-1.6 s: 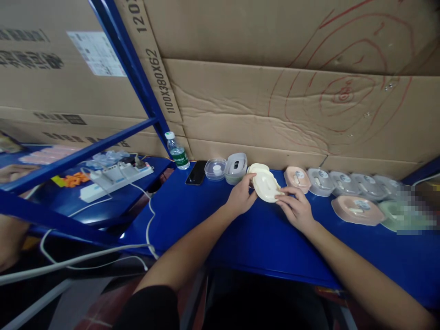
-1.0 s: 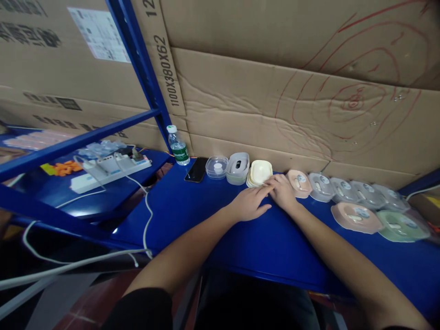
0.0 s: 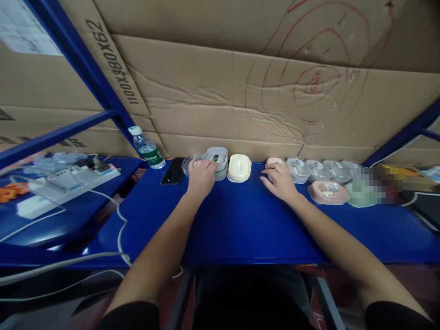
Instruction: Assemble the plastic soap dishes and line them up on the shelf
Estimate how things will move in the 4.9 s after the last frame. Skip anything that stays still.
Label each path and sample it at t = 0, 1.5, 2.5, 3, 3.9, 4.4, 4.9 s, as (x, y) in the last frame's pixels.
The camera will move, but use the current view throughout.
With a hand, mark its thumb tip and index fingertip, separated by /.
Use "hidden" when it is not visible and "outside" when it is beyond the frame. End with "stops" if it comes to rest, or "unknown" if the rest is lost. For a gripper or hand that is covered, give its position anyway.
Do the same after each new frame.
clear soap dish lid: (275, 164) (271, 180) (272, 179) (276, 173) (197, 147) (196, 164) (197, 164)
pink soap dish body: (275, 168) (270, 184) stops
left hand: (215, 168)/(219, 167) (245, 190)/(245, 184) (245, 191)/(246, 186) (244, 191)/(247, 181) (194, 159)/(192, 156) (194, 167)/(190, 158) (201, 167)/(193, 162)
right hand: (262, 178)/(260, 174) (264, 197)/(267, 178) (261, 195)/(268, 177) (269, 185)/(272, 169) (266, 193)/(267, 177) (264, 198)/(265, 181) (264, 200)/(265, 180)

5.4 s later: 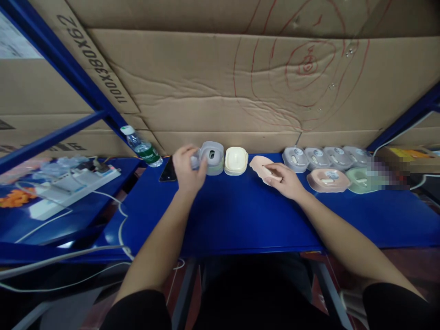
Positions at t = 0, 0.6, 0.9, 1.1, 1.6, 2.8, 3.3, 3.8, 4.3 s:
pink soap dish body: (265, 168) (255, 186) (257, 186) (263, 181) (266, 178) (211, 149) stops
left hand: (207, 160)/(201, 150) (250, 205)/(248, 171) (242, 188)/(248, 172) (243, 187)/(247, 171) (247, 191)/(252, 185) (212, 165)/(207, 155) (212, 165)/(206, 152) (216, 167)/(206, 149) (214, 166)/(207, 155)
right hand: (265, 181)/(263, 169) (259, 201)/(251, 186) (269, 195)/(258, 181) (285, 173)/(266, 176) (295, 155)/(265, 166) (257, 189)/(254, 179) (257, 190)/(254, 180) (256, 193)/(253, 181) (256, 195)/(251, 181)

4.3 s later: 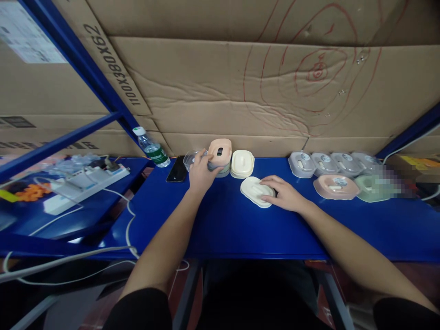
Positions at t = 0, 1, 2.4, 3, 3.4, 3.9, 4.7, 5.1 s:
cream soap dish base: (257, 192) (257, 192) (257, 191) (260, 184) (277, 186) (270, 187) (242, 162) (241, 160)
left hand: (221, 168)/(214, 157) (220, 167)/(212, 161) (222, 168)/(212, 159) (220, 166)/(211, 160) (222, 166)/(211, 156) (246, 185)/(244, 172) (245, 177)/(242, 167) (242, 177)/(233, 160)
right hand: (262, 199)/(258, 185) (262, 199)/(258, 185) (261, 209)/(255, 188) (265, 198)/(262, 185) (288, 175)/(286, 176) (282, 170)/(280, 171) (256, 193)/(259, 167) (259, 193)/(258, 171)

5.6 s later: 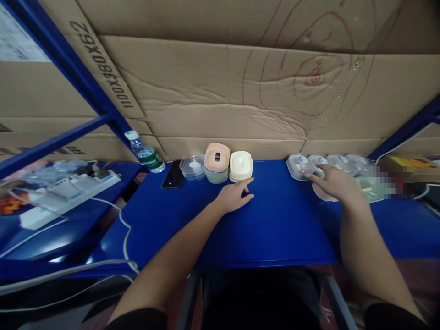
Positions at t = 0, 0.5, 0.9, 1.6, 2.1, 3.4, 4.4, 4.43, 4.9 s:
clear soap dish lid: (326, 188) (286, 194) (268, 198) (256, 192) (268, 182) (190, 163) stops
pink soap dish body: (326, 192) (286, 197) (269, 203) (266, 205) (266, 205) (266, 205) (266, 199) (266, 199) (268, 194)
left hand: (251, 195)/(253, 179) (257, 207)/(254, 182) (259, 213)/(260, 188) (238, 181)/(241, 171) (259, 207)/(258, 184) (192, 162)/(185, 163) (264, 218)/(264, 190) (263, 218)/(264, 189) (258, 210)/(258, 188)
right hand: (305, 175)/(314, 170) (281, 203)/(276, 179) (271, 217)/(261, 185) (264, 227)/(257, 191) (285, 184)/(272, 183) (274, 189)/(269, 184) (266, 220)/(260, 181) (267, 220)/(260, 181) (268, 209)/(267, 178)

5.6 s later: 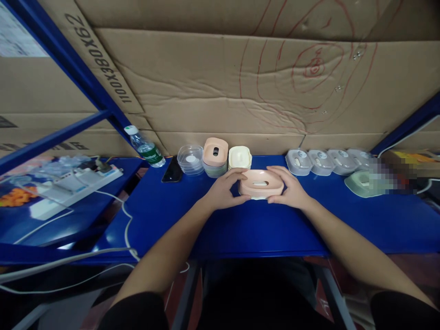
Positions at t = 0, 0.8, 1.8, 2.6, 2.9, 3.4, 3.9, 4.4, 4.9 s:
pink soap dish body: (261, 184) (211, 145) (216, 147) (214, 148) (213, 148) (214, 147) (212, 146) (216, 146) (216, 146)
cream soap dish base: (258, 198) (258, 198) (257, 198) (247, 198) (248, 155) (237, 157) stops
clear soap dish lid: (298, 160) (298, 160) (298, 160) (298, 160) (298, 160) (298, 160) (290, 169) (272, 182) (271, 190)
gray soap dish body: (298, 164) (298, 164) (298, 164) (298, 164) (298, 164) (298, 164) (290, 173) (277, 186) (284, 186)
left hand: (249, 198)/(248, 180) (202, 150)/(202, 159) (216, 162)/(205, 149) (221, 161)/(198, 142) (221, 162)/(199, 142) (221, 162)/(201, 145) (222, 164)/(195, 145) (255, 196)/(256, 174) (247, 189)/(259, 186)
right hand: (267, 204)/(266, 167) (269, 183)/(267, 185) (271, 212)/(261, 192) (269, 204)/(268, 205) (258, 170)/(256, 170) (243, 168)/(242, 161) (287, 175)/(288, 166) (272, 200)/(267, 171) (278, 206)/(259, 183)

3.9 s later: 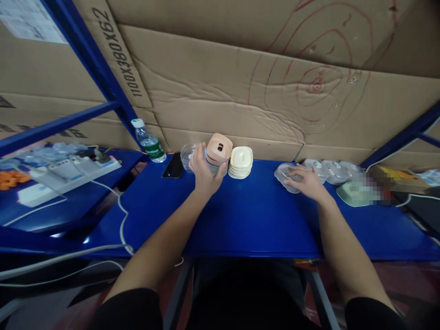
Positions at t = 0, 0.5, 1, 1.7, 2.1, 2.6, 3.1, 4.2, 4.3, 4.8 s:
clear soap dish lid: (289, 175) (273, 186) (273, 192) (276, 191) (180, 135) (195, 154) stops
gray soap dish body: (289, 179) (277, 190) (285, 189) (285, 189) (285, 189) (285, 189) (279, 189) (265, 191) (267, 187) (263, 181)
left hand: (227, 165)/(203, 145) (256, 198)/(259, 177) (249, 190)/(261, 188) (253, 195)/(258, 180) (195, 150)/(188, 152) (202, 160)/(197, 154) (201, 158)/(185, 143) (253, 209)/(257, 178) (253, 209)/(257, 177) (257, 195)/(256, 190)
right hand: (286, 181)/(286, 172) (272, 203)/(268, 175) (279, 207)/(261, 185) (295, 171)/(266, 186) (293, 175)/(275, 174) (292, 175)/(277, 172) (272, 200)/(271, 177) (264, 208)/(261, 179) (265, 205)/(265, 174) (261, 204)/(267, 171)

